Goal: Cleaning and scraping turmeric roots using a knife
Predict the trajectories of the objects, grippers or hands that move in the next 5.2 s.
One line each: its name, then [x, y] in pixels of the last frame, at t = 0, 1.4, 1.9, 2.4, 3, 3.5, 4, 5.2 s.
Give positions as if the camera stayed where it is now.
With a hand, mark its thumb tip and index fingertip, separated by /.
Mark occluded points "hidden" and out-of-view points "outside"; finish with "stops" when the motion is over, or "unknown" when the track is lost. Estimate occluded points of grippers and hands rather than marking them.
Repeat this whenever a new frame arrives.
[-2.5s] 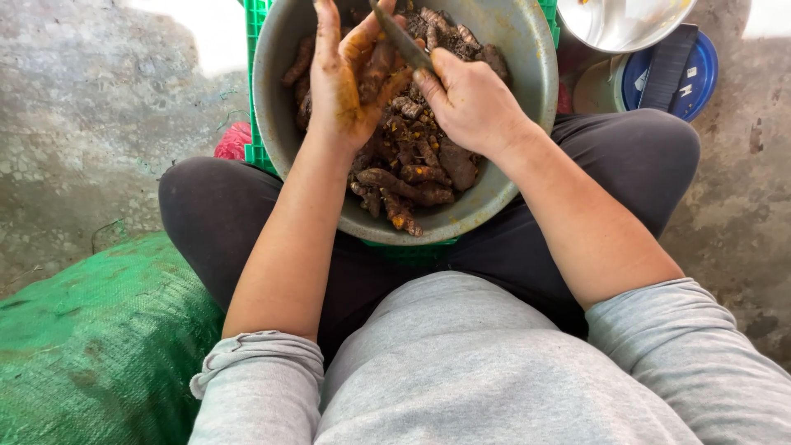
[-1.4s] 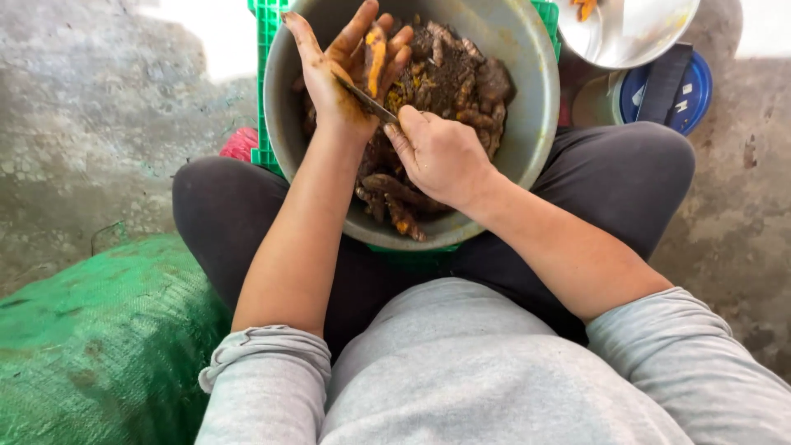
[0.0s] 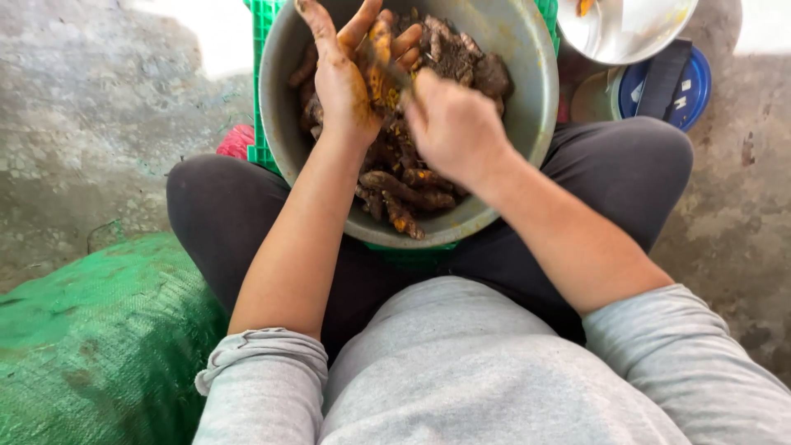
small knife: [393, 72] [386, 60] [373, 93] [402, 29] [382, 66] [394, 60] [391, 33] [368, 98]
long turmeric root: [381, 52] [359, 46] [351, 41] [367, 54] [368, 56] [363, 59] [364, 59] [358, 54]
left hand: [307, 12]/outside [348, 15]/[357, 10] [340, 13]/outside [362, 13]/outside [360, 27]/[384, 4] [356, 19]/[382, 9] [359, 16]/[401, 2] [348, 15]/[390, 2]
right hand: [409, 100]/[417, 119] [401, 92]/[410, 112] [394, 115]/[411, 130] [418, 61]/[434, 77] [407, 86]/[421, 110] [407, 86]/[429, 109] [408, 72]/[425, 95] [392, 105]/[415, 127]

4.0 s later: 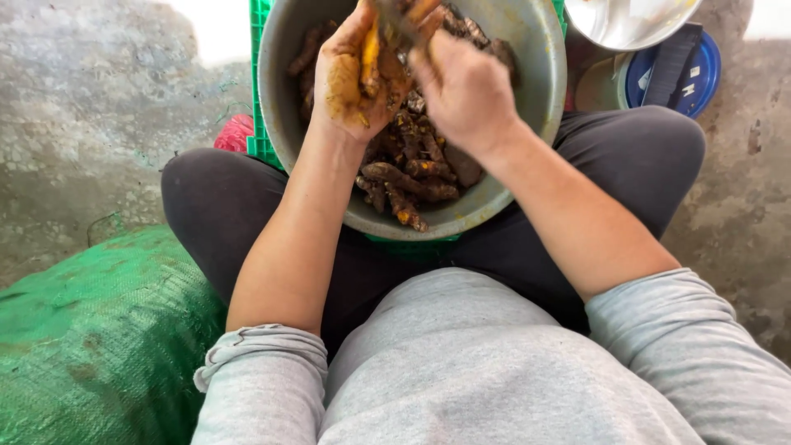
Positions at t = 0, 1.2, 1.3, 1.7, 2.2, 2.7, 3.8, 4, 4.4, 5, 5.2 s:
small knife: [399, 22] [375, 91] [396, 42] [404, 34] [378, 75] [402, 33] [395, 43] [395, 49] [406, 26] [372, 98] [392, 33]
left hand: [366, 4]/outside [354, 4]/outside outside [358, 3]/outside outside [363, 1]/outside outside [353, 2]/outside [352, 0]/outside outside outside
right hand: [415, 63]/[433, 87] [400, 97]/[423, 120] [414, 71]/[439, 95] [416, 67]/[432, 93] [399, 88]/[421, 107] [416, 66]/[436, 88] [409, 70]/[426, 95] [410, 71]/[430, 95] [414, 63]/[428, 89] [388, 106]/[411, 125] [404, 70]/[420, 92]

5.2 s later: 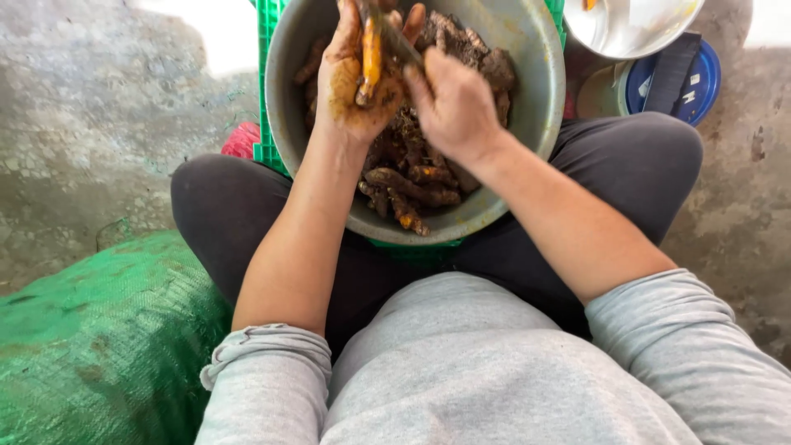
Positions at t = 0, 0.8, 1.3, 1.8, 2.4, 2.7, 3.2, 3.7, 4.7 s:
small knife: [395, 40] [393, 52] [388, 63] [383, 75] [376, 82] [424, 47] [402, 53] [394, 44] [386, 64]
long turmeric root: [371, 56] [374, 60] [372, 66] [369, 70] [381, 54] [370, 55] [405, 73] [391, 88] [380, 82]
left hand: [341, 3]/outside [357, 5]/[376, 10] [361, 3]/[372, 14] [311, 17]/[371, 16] [303, 12]/[367, 14] [365, 35]/[375, 5] [407, 99]/[406, 17] [392, 109]/[394, 42] [376, 103]/[384, 33]
right hand: [407, 75]/[422, 96] [404, 86]/[424, 113] [399, 96]/[413, 117] [395, 112]/[402, 121] [393, 116]/[404, 130] [440, 92]/[442, 17] [426, 82]/[444, 99] [414, 68]/[414, 99] [408, 79]/[420, 103]

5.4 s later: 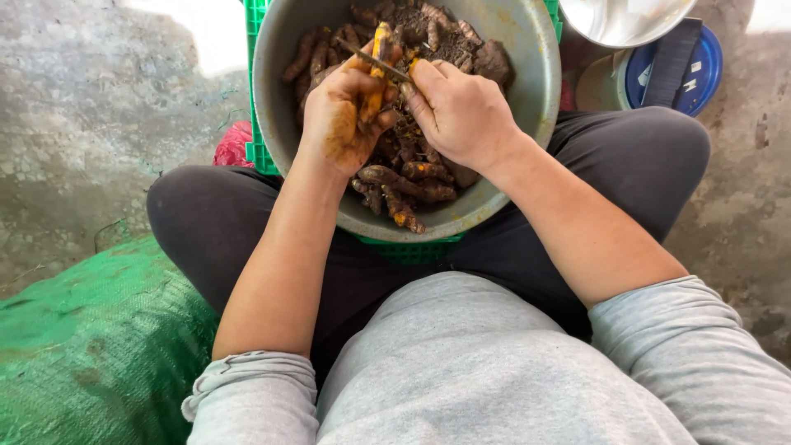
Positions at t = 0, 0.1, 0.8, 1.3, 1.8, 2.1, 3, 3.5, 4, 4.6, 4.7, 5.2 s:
small knife: [377, 63] [375, 61] [386, 35] [377, 64] [385, 67] [388, 71] [380, 67] [389, 50] [389, 47] [384, 77] [388, 55] [413, 50]
long turmeric root: [374, 73] [379, 66] [380, 68] [375, 70] [379, 84] [380, 87] [381, 87] [382, 97] stops
left hand: [378, 85]/[384, 33] [381, 96]/[385, 28] [382, 95]/[388, 44] [370, 53]/[384, 38] [379, 75]/[383, 76] [379, 76]/[384, 83] [377, 74]/[378, 83] [376, 79]/[398, 73] [385, 83]/[401, 79] [383, 82]/[395, 111] [386, 83]/[393, 108] [378, 76]/[390, 96]
right hand: [413, 86]/[423, 85] [410, 88]/[423, 79] [403, 62]/[424, 72] [411, 91]/[406, 39] [411, 89]/[407, 21] [411, 91]/[407, 21] [407, 89]/[402, 18] [419, 85]/[402, 28] [420, 83]/[398, 31] [423, 101]/[404, 32] [426, 94]/[403, 35] [429, 75]/[402, 66]

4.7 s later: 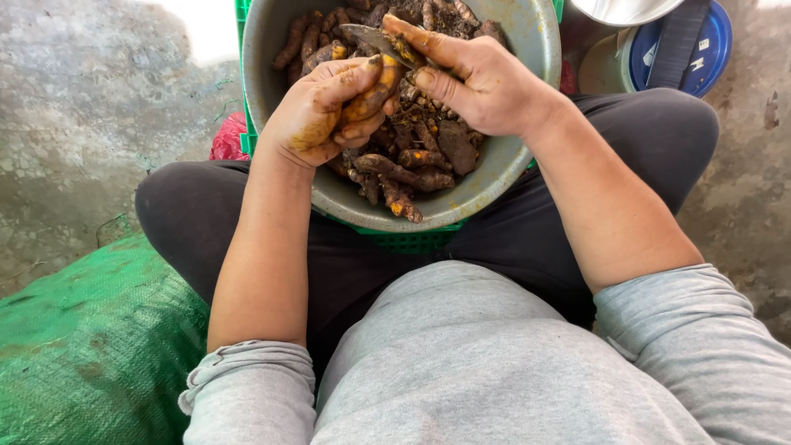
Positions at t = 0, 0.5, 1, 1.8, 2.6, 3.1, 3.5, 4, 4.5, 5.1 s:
small knife: [377, 41] [403, 35] [385, 30] [384, 28] [386, 43] [415, 31] [420, 29] [384, 45] [381, 48] [391, 49]
long turmeric root: [377, 90] [379, 85] [377, 70] [368, 64] [368, 60] [381, 55] [387, 51] [375, 57] stops
left hand: [376, 70]/[385, 97] [368, 63]/[382, 84] [362, 35]/[378, 30] [361, 25]/[377, 14] [359, 24]/[379, 19] [370, 28]/[385, 29] [372, 28]/[386, 19] [363, 28]/[372, 48] [364, 34]/[378, 39] [357, 24]/[380, 33]
right hand: [417, 81]/[393, 20] [420, 61]/[393, 52] [409, 51]/[424, 51] [401, 56]/[415, 78] [401, 65]/[426, 80] [377, 66]/[405, 49] [383, 65]/[399, 25] [372, 73]/[404, 75] [371, 74]/[395, 68] [385, 69]/[407, 78]

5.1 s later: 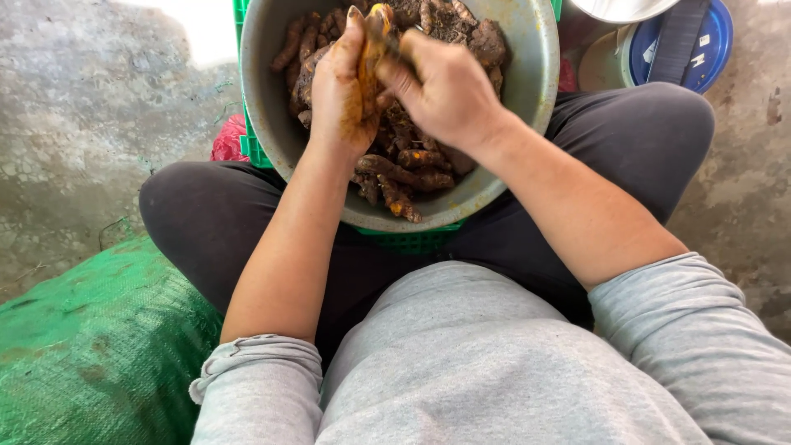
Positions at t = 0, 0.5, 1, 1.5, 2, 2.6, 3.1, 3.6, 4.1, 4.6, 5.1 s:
small knife: [388, 47] [391, 61] [390, 53] [386, 28] [415, 10] [405, 36] [386, 29] [360, 101] [375, 44] [364, 77] [389, 54]
long turmeric root: [371, 58] [367, 61] [362, 57] [366, 53] [375, 53] [375, 58] [359, 51] [345, 40] [356, 48] [344, 49] [337, 44]
left hand: [355, 23]/[378, 32] [362, 32]/[372, 12] [354, 25]/[366, 7] [352, 22]/[360, 3] [366, 26]/[371, 0] [367, 33]/[370, 1] [351, 12]/[375, 2] [325, 2]/[355, 1] [337, 4]/outside [331, 3]/[385, 7] [312, 2]/outside
right hand: [382, 68]/[405, 77] [373, 88]/[417, 80] [368, 94]/[404, 82] [374, 68]/[402, 80] [404, 22]/[411, 3] [375, 68]/[421, 75] [370, 83]/[416, 62] [351, 121]/[380, 98] [368, 77]/[395, 55] [357, 107]/[392, 89] [374, 94]/[393, 76]

